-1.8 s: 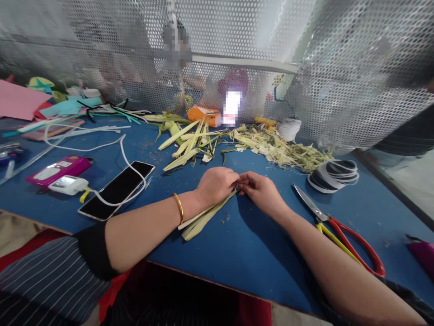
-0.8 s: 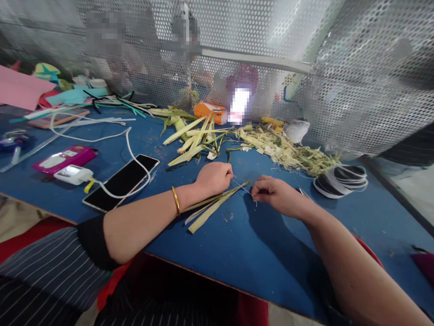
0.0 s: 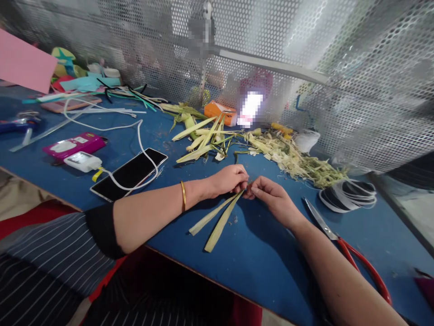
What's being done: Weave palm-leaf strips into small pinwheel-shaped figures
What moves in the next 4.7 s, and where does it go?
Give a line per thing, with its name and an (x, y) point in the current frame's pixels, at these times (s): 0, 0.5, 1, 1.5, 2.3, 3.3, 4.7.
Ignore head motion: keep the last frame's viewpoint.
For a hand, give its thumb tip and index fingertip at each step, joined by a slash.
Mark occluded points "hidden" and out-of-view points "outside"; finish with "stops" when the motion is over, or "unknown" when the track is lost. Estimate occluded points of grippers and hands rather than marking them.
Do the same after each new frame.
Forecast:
left hand: (248, 178)/(247, 181) (243, 183)/(243, 187) (247, 187)/(248, 193) (247, 190)/(249, 197) (252, 191)/(251, 195) (251, 182)/(251, 183) (245, 183)/(244, 183)
right hand: (251, 186)/(253, 194) (248, 192)/(252, 200) (251, 184)/(253, 193) (251, 183)/(255, 192) (253, 185)/(251, 187) (252, 186)/(255, 194) (250, 190)/(243, 181)

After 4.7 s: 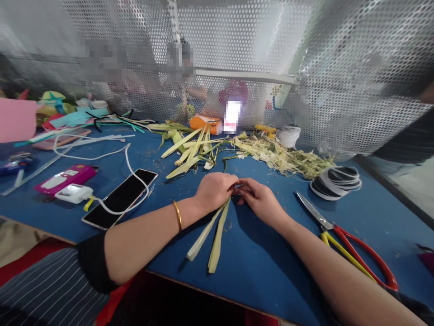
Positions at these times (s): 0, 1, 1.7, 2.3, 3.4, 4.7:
tied bunch of pale green palm-leaf strips: (218, 226) (216, 222) (222, 225) (224, 223) (227, 225) (213, 209)
left hand: (236, 188)/(236, 188) (237, 187)/(241, 190) (238, 185)/(239, 188) (239, 183)/(239, 185) (236, 182)/(233, 186) (247, 177)/(231, 185)
right hand: (241, 194)/(233, 186) (239, 192)/(236, 189) (237, 191)/(236, 187) (241, 187)/(243, 189) (238, 189)/(245, 198) (239, 192)/(235, 198)

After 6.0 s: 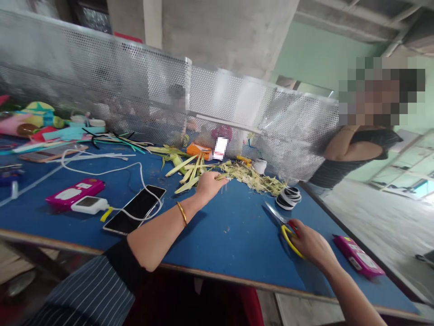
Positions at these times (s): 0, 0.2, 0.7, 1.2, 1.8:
scissors with red and yellow handles: (288, 227) (280, 221) (248, 217) (247, 217) (248, 212)
right hand: (290, 234)/(286, 222) (275, 227)/(270, 211) (259, 200)/(234, 208) (257, 202)/(232, 208) (252, 198)/(234, 202)

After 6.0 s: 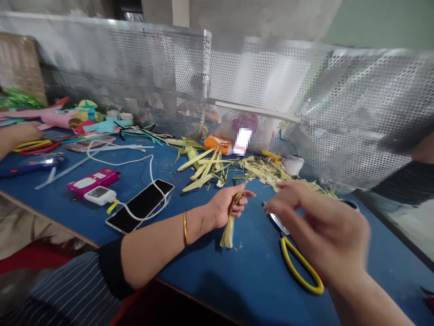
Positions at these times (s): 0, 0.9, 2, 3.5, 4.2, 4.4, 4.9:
tied bunch of pale green palm-leaf strips: (232, 216) (245, 217) (255, 181) (235, 202) (252, 210) (249, 204) (244, 200)
left hand: (245, 185)/(252, 198) (252, 194)/(252, 196) (255, 213)/(260, 217) (242, 189)/(247, 196) (264, 206)/(261, 217) (256, 198)/(260, 206) (248, 189)/(253, 193)
right hand: (267, 204)/(269, 214) (253, 190)/(251, 197) (252, 202)/(253, 200) (236, 229)/(230, 234) (267, 187)/(271, 195) (273, 187)/(272, 190) (264, 191)/(267, 194)

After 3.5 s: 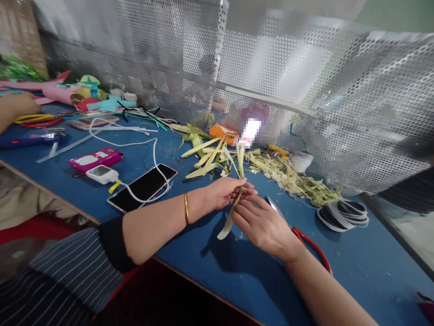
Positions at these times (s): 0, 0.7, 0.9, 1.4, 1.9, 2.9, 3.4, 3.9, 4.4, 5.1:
tied bunch of pale green palm-leaf strips: (238, 192) (255, 201) (253, 196) (247, 191) (255, 203) (254, 212) (254, 205) (253, 218) (254, 220) (242, 188)
left hand: (246, 180)/(251, 187) (268, 199)/(264, 209) (260, 190)/(263, 199) (252, 180)/(257, 184) (270, 201)/(266, 208) (272, 215)/(266, 221) (268, 201)/(267, 209) (264, 214)/(264, 221) (265, 219)/(265, 228) (245, 178)/(249, 181)
right hand: (238, 219)/(231, 223) (273, 179)/(277, 188) (281, 180)/(279, 183) (270, 183)/(272, 187) (264, 183)/(263, 191) (266, 183)/(269, 181) (259, 185)/(262, 199) (254, 191)/(254, 198) (264, 183)/(264, 192) (238, 217)/(235, 210)

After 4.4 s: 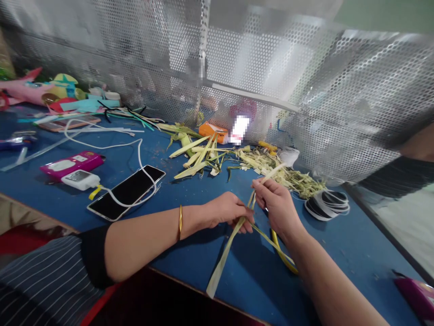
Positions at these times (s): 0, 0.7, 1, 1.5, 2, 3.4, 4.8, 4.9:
tied bunch of pale green palm-leaf strips: (244, 217) (231, 186) (233, 186) (248, 184) (252, 188) (248, 196) (250, 199) (251, 200)
left hand: (255, 215)/(255, 224) (234, 176)/(238, 179) (240, 184)/(243, 186) (245, 183)/(248, 193) (245, 184)/(249, 193) (249, 189)/(249, 199) (249, 194)/(253, 206) (249, 196)/(253, 208)
right hand: (252, 180)/(253, 189) (228, 215)/(225, 208) (233, 205)/(225, 197) (251, 185)/(254, 196) (244, 188)/(253, 199) (262, 201)/(252, 196) (265, 196)/(264, 205) (262, 195)/(263, 206)

